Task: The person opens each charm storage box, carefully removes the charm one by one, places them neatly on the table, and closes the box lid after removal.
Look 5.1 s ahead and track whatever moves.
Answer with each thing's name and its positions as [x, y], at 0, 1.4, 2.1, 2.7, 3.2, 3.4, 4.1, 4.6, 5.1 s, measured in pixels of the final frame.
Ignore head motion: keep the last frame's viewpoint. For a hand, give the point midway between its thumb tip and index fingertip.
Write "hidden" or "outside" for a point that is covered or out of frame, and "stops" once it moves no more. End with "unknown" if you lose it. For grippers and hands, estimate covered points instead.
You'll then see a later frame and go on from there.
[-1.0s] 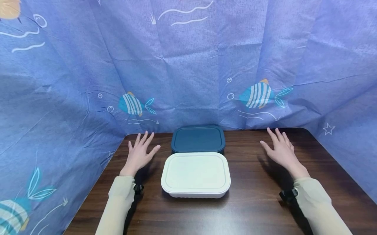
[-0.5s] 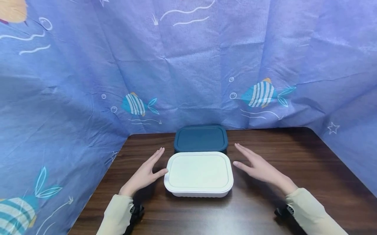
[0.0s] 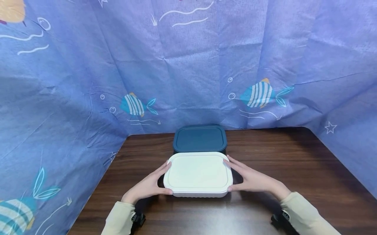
white box lid: [199, 171] [201, 163] [192, 142] [186, 129] [173, 120] [167, 118] [146, 116] [137, 119] [135, 133]
left hand: [171, 177] [173, 170] [162, 152] [155, 148] [141, 145] [133, 141] [113, 133] [106, 133] [107, 141]
right hand: [226, 174] [232, 168] [228, 136] [221, 113] [208, 104] [202, 104] [178, 114] [158, 135] [150, 151]

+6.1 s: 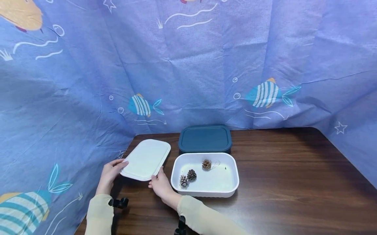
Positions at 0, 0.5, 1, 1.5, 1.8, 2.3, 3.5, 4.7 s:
white box lid: [145, 159] [144, 163] [145, 167] [146, 168] [145, 169] [143, 160] [153, 151] [152, 147]
left hand: [124, 162] [124, 173] [127, 178] [124, 171] [121, 169] [122, 166] [133, 161] [136, 160]
right hand: [157, 172] [158, 173] [155, 178] [164, 174] [165, 173] [160, 174] [167, 163] [160, 165]

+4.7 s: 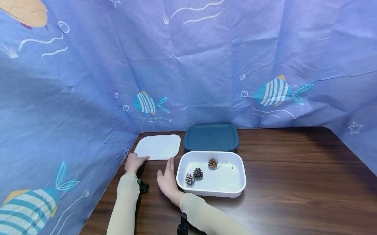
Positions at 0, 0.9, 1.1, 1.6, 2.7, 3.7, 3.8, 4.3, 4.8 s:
white box lid: [158, 147] [153, 153] stops
dark teal box lid: [211, 137] [211, 137] [211, 137] [211, 137] [211, 137] [210, 140] [211, 140] [210, 139] [209, 129]
left hand: [141, 158] [142, 129] [151, 126] [172, 130] [188, 144] [188, 146] [188, 146] [188, 145] [184, 136]
right hand: [165, 164] [191, 124] [215, 116] [249, 120] [236, 145] [233, 149] [233, 150] [232, 148] [232, 138]

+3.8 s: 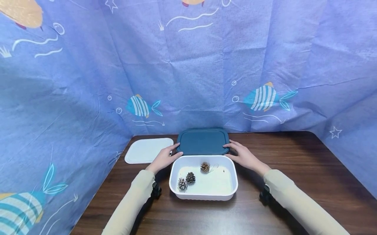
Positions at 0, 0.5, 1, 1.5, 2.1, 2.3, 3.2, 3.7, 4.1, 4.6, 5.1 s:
dark teal box lid: [203, 142] [203, 141] [202, 131] [200, 117] [200, 112] [199, 112] [190, 117] [190, 126] [178, 126] [153, 126] [142, 127]
left hand: [181, 148] [181, 147] [178, 138] [173, 126] [166, 119] [164, 118] [151, 117] [148, 121] [134, 119] [111, 119] [97, 121]
right hand: [224, 152] [224, 150] [224, 140] [225, 126] [226, 121] [226, 122] [226, 118] [222, 118] [210, 124] [190, 137] [177, 143]

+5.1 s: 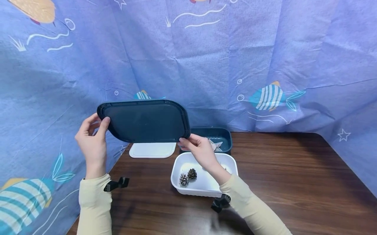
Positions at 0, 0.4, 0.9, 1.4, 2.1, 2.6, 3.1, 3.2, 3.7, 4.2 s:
dark teal box lid: [144, 121] [147, 123] [144, 126] [136, 131] [128, 138] [127, 147] [130, 156] [131, 159] [136, 165] [140, 172]
left hand: [103, 115] [105, 115] [103, 117] [95, 121] [85, 129] [84, 137] [93, 146] [95, 147] [105, 155] [113, 162]
right hand: [179, 139] [179, 141] [177, 142] [171, 144] [166, 148] [158, 159] [155, 172] [155, 175] [157, 183] [160, 188]

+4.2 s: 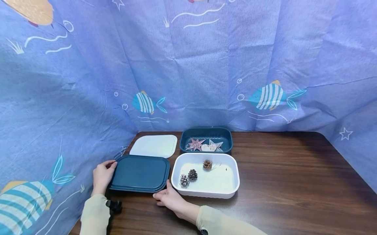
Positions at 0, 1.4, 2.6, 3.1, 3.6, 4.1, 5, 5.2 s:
left hand: [113, 163] [123, 164] [124, 156] [138, 139] [161, 142] [177, 161] [182, 172] [181, 172]
right hand: [160, 189] [163, 185] [155, 181] [168, 152] [196, 124] [194, 120] [190, 159] [191, 168]

